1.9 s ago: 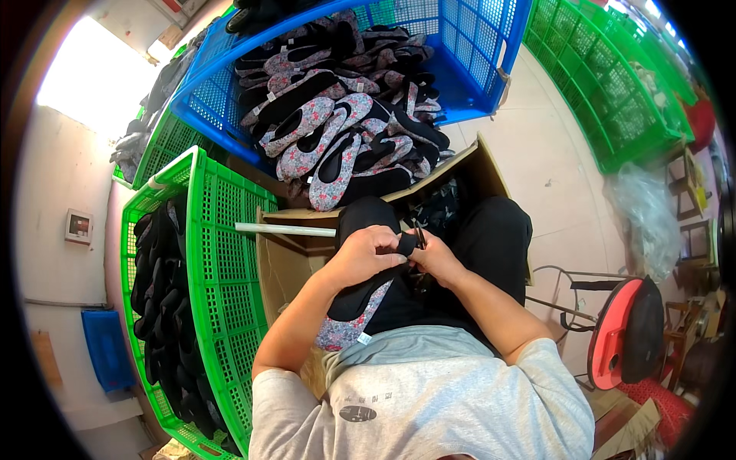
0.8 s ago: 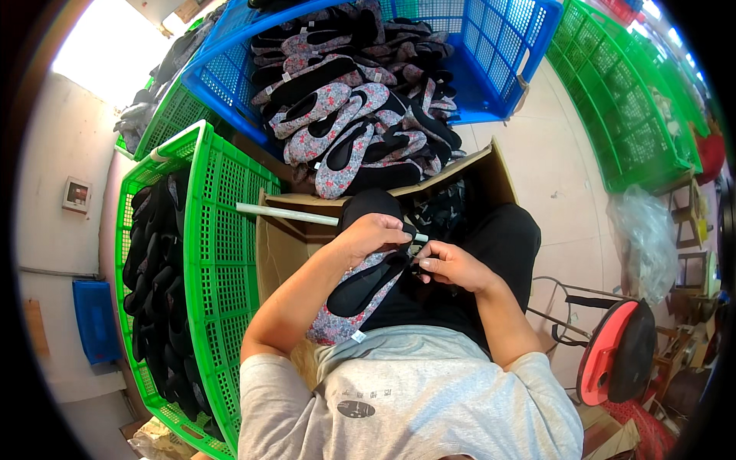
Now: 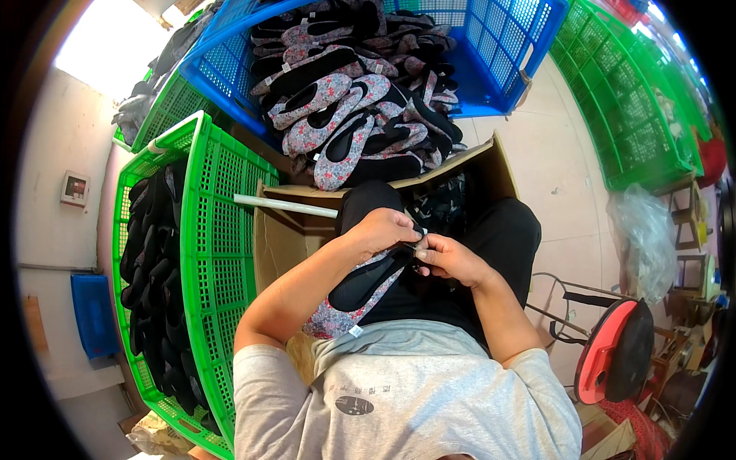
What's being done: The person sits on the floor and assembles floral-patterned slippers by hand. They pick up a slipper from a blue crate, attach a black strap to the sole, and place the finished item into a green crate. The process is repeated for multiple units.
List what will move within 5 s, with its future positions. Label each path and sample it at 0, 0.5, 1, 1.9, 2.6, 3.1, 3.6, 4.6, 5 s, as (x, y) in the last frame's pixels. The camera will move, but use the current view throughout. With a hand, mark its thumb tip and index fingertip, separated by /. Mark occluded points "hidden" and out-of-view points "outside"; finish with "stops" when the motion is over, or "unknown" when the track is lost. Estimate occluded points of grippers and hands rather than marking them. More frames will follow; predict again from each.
left hand: (418, 235)/(411, 240) (419, 235)/(411, 239) (419, 233)/(412, 238) (422, 234)/(415, 238) (422, 233)/(414, 237) (421, 227)/(415, 233) (408, 209)/(405, 216) (392, 251)/(396, 242) (381, 237)/(385, 228)
right hand: (418, 253)/(419, 258) (418, 250)/(420, 256) (420, 245)/(417, 256) (418, 250)/(423, 256) (419, 249)/(424, 254) (421, 246)/(426, 253) (426, 239)/(425, 247) (424, 241)/(420, 244) (415, 257)/(414, 253)

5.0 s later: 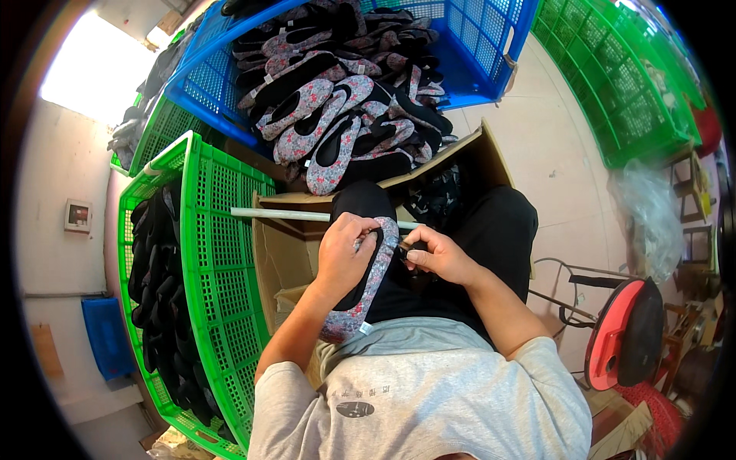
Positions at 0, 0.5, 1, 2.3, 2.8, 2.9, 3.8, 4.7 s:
small black thread snips: (406, 250) (398, 246) (398, 242) (399, 238) (412, 234) (412, 235) (432, 213) (401, 239)
right hand: (407, 254)/(406, 251) (400, 251)/(403, 248) (399, 251)/(401, 246) (400, 248)/(404, 245) (400, 241)/(399, 229) (397, 240)/(396, 228) (427, 211)/(423, 213) (403, 244)/(400, 235)

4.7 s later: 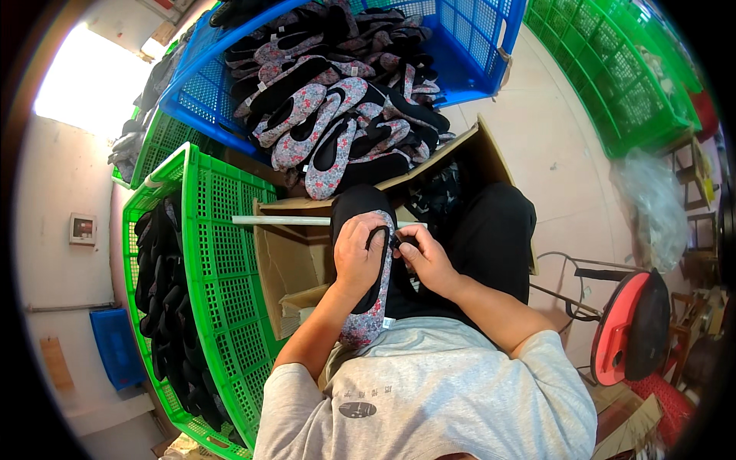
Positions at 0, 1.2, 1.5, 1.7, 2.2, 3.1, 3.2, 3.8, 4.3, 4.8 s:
small black thread snips: (399, 240) (403, 237) (417, 226) (418, 226) (419, 226) (402, 223) (405, 228) (404, 246) stops
left hand: (381, 232)/(381, 225) (389, 232)/(388, 226) (388, 236)/(391, 224) (375, 221)/(358, 178) (366, 247)/(367, 239) (374, 253)/(373, 253) stops
right hand: (401, 245)/(398, 237) (407, 235)/(403, 235) (416, 221)/(413, 220) (407, 229)/(409, 219) (406, 235)/(410, 221) (406, 232)/(404, 221) (408, 232)/(405, 221) (410, 246)/(414, 247) (403, 244)/(413, 242) (402, 244)/(411, 242)

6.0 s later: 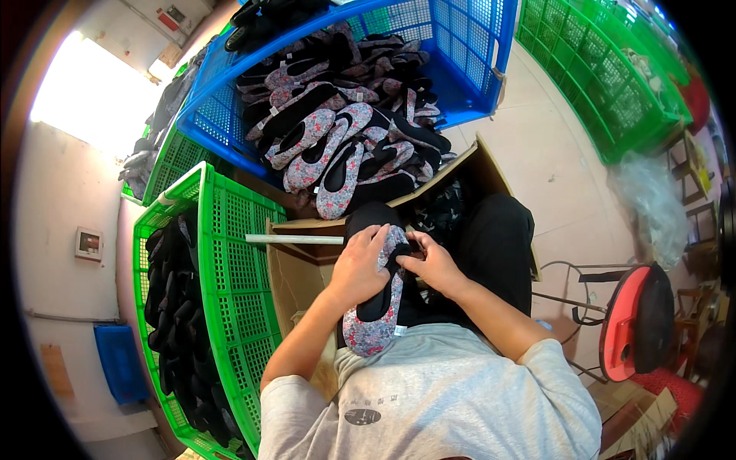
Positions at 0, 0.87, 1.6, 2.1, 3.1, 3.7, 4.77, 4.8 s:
floral slipper with black sole: (375, 292) (388, 286) (380, 310) (400, 303) (383, 293) stops
small black thread snips: (419, 246) (416, 224) (408, 258) (412, 259) (418, 261) stops
left hand: (385, 267)/(387, 227) (392, 248)/(388, 222) (375, 278)/(381, 275) (376, 274)/(402, 269) (396, 249)/(386, 245) (389, 265)/(378, 247) (354, 264)/(347, 260) (355, 265)/(348, 260)
right hand: (400, 260)/(409, 236) (415, 241)/(414, 225) (403, 280)/(395, 274) (392, 274)/(385, 268) (399, 273)/(405, 269) (408, 274)/(406, 268) stops

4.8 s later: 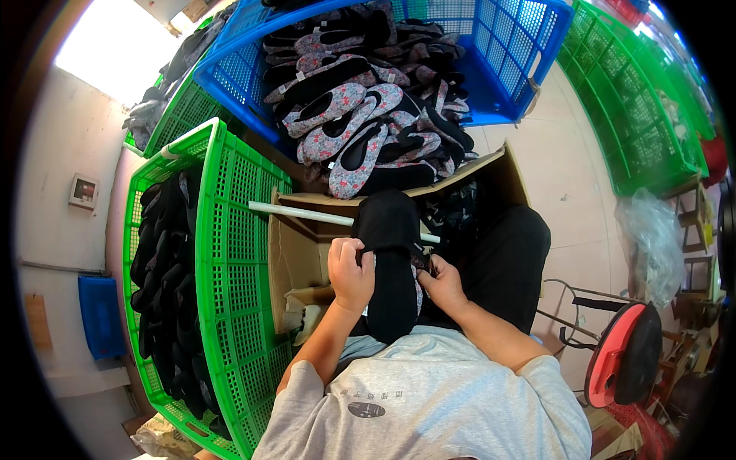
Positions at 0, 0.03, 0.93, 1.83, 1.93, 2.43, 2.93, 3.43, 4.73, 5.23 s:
floral slipper with black sole: (390, 291) (390, 291) (387, 283) (382, 270) (382, 270) (400, 281) (393, 279) (391, 280) (374, 243) (378, 249)
small black thread snips: (427, 263) (427, 264) (431, 263) (444, 254) (445, 254) (443, 256) (454, 246) (452, 248) (446, 262) (451, 258)
left hand: (366, 252)/(361, 247) (367, 252)/(361, 247) (362, 255)/(353, 249) (345, 236)/(376, 227) (348, 236)/(379, 229) (375, 247)/(400, 241) (370, 244)/(396, 239) (368, 243)/(395, 238) (349, 242)/(345, 233) (398, 262)/(401, 253)
right hand: (418, 273)/(417, 268) (418, 273)/(417, 269) (415, 270)/(416, 271) (427, 257)/(425, 261) (428, 257)/(426, 260) (430, 254)/(433, 252) (442, 240)/(441, 238) (437, 247)/(437, 239) (427, 269)/(425, 245) (431, 259)/(426, 245)

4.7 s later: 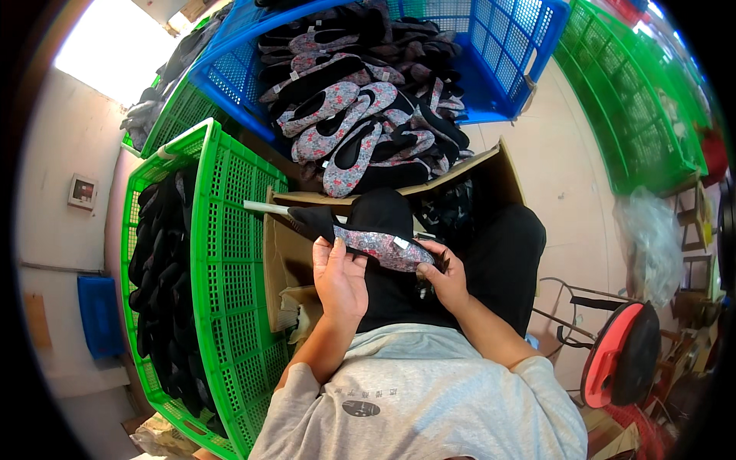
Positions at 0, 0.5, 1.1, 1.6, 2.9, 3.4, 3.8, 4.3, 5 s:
floral slipper with black sole: (366, 242) (370, 247) (370, 251) (368, 258) stops
small black thread snips: (438, 260) (444, 256) (438, 246) (437, 256) (452, 236) (427, 254) (423, 255) (422, 255) (470, 251)
left hand: (340, 240)/(336, 231) (390, 260)/(393, 252) (395, 266)/(398, 257) (400, 251)/(399, 249) (415, 250)/(413, 246) (413, 246)/(412, 242) (413, 246)/(414, 242) (415, 244)/(414, 240) (416, 230)/(424, 217)
right hand: (419, 267)/(417, 243) (423, 257)/(419, 244) (419, 244)/(422, 242) (417, 250)/(423, 250) (438, 233)/(431, 235) (432, 261)/(428, 248) (428, 265)/(424, 251) (426, 261)/(423, 252) (449, 251)/(449, 238)

